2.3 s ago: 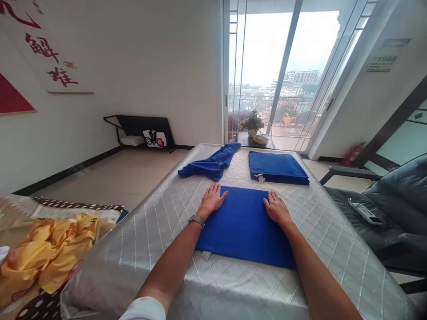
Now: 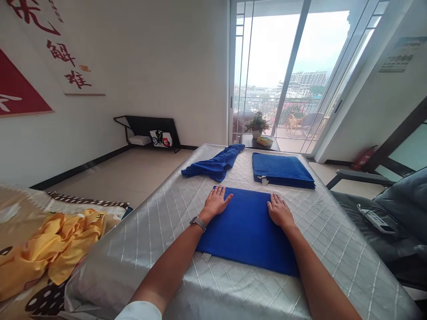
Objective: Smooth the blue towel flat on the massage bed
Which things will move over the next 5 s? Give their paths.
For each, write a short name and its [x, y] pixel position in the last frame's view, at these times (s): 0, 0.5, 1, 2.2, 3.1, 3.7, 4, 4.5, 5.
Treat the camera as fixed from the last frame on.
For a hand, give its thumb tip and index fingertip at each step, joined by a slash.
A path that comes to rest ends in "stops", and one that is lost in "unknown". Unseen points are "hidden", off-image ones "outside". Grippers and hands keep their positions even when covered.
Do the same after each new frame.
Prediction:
left hand: [231, 195]/[224, 187] [229, 194]/[223, 187] [226, 192]/[221, 186] [226, 193]/[220, 185] [282, 216]/[276, 203] [230, 201]/[222, 192] stops

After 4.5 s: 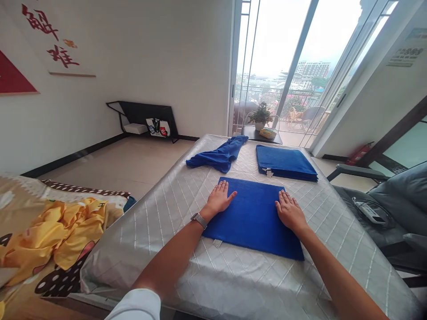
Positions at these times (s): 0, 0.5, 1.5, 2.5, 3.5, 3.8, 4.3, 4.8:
left hand: [236, 192]/[228, 183] [235, 192]/[226, 182] [234, 201]/[225, 190] [231, 202]/[222, 190] [239, 211]/[233, 197] [231, 211]/[224, 196] [232, 211]/[225, 196] [290, 245]/[283, 220]
right hand: [276, 203]/[279, 193] [274, 210]/[278, 199] [275, 209]/[277, 199] [277, 220]/[280, 208] [277, 220]/[279, 208] [278, 221]/[280, 208] [279, 238]/[281, 222] [280, 240]/[281, 224]

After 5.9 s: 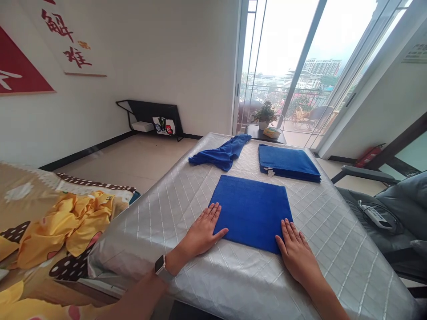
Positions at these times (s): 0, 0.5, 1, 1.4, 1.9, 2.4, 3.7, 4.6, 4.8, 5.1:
left hand: [226, 230]/[222, 207] [227, 230]/[222, 207] [259, 234]/[255, 210] [282, 228]/[275, 207] [229, 211]/[224, 194] [230, 212]/[224, 194] [242, 196]/[233, 186] [231, 191]/[223, 183] [236, 192]/[227, 183] [281, 210]/[277, 196]
right hand: [278, 240]/[281, 223] [275, 216]/[280, 204] [276, 217]/[280, 205] [278, 218]/[278, 206] [277, 217]/[279, 205] [275, 206]/[278, 197] [276, 205]/[278, 195] [275, 194]/[279, 187] stops

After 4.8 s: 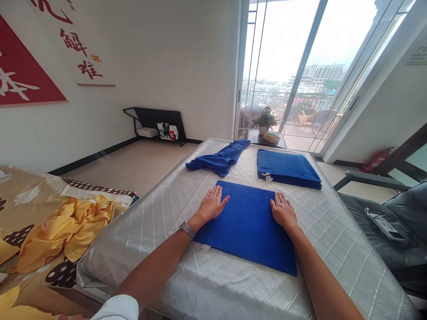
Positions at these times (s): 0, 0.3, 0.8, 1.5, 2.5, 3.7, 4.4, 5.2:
left hand: [231, 198]/[223, 189] [277, 218]/[273, 203] [266, 204]/[260, 192] [230, 191]/[223, 182] [269, 205]/[264, 193] [234, 191]/[226, 182] [234, 191]/[226, 182] [281, 218]/[276, 203]

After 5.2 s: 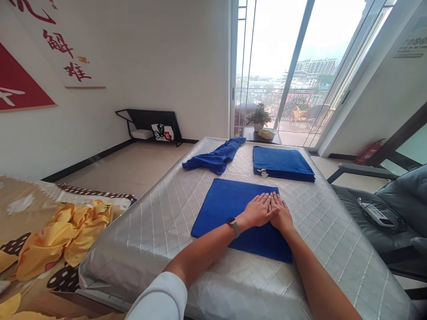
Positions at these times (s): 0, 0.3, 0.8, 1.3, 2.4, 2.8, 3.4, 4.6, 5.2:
left hand: [276, 211]/[272, 197] [253, 203]/[247, 192] [228, 196]/[220, 186] [228, 195]/[220, 185] [231, 203]/[226, 191] [227, 202]/[221, 190] [247, 217]/[243, 200] [215, 227]/[211, 207] [279, 261]/[278, 230]
right hand: [268, 205]/[269, 195] [268, 203]/[271, 194] [268, 203]/[272, 194] [269, 212]/[273, 201] [270, 212]/[273, 201] [271, 213]/[273, 201] [269, 226]/[273, 212] [269, 241]/[274, 224] [271, 249]/[270, 231]

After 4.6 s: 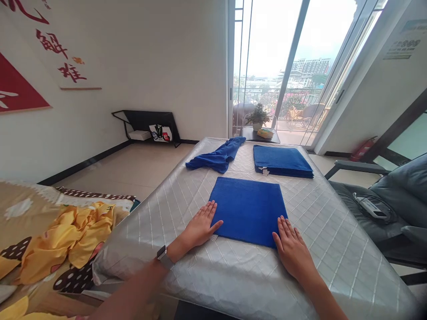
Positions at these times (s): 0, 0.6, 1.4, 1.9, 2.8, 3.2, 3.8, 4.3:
left hand: [222, 222]/[217, 204] [284, 250]/[282, 222] [223, 231]/[218, 210] [223, 230]/[219, 209] [247, 209]/[243, 196] [229, 202]/[223, 190] [229, 202]/[224, 188] [262, 211]/[258, 197]
right hand: [273, 234]/[277, 218] [275, 240]/[273, 225] [275, 238]/[278, 222] [270, 209]/[274, 198] [272, 210]/[274, 199] [272, 210]/[274, 200] [270, 196]/[274, 189] [270, 196]/[273, 189]

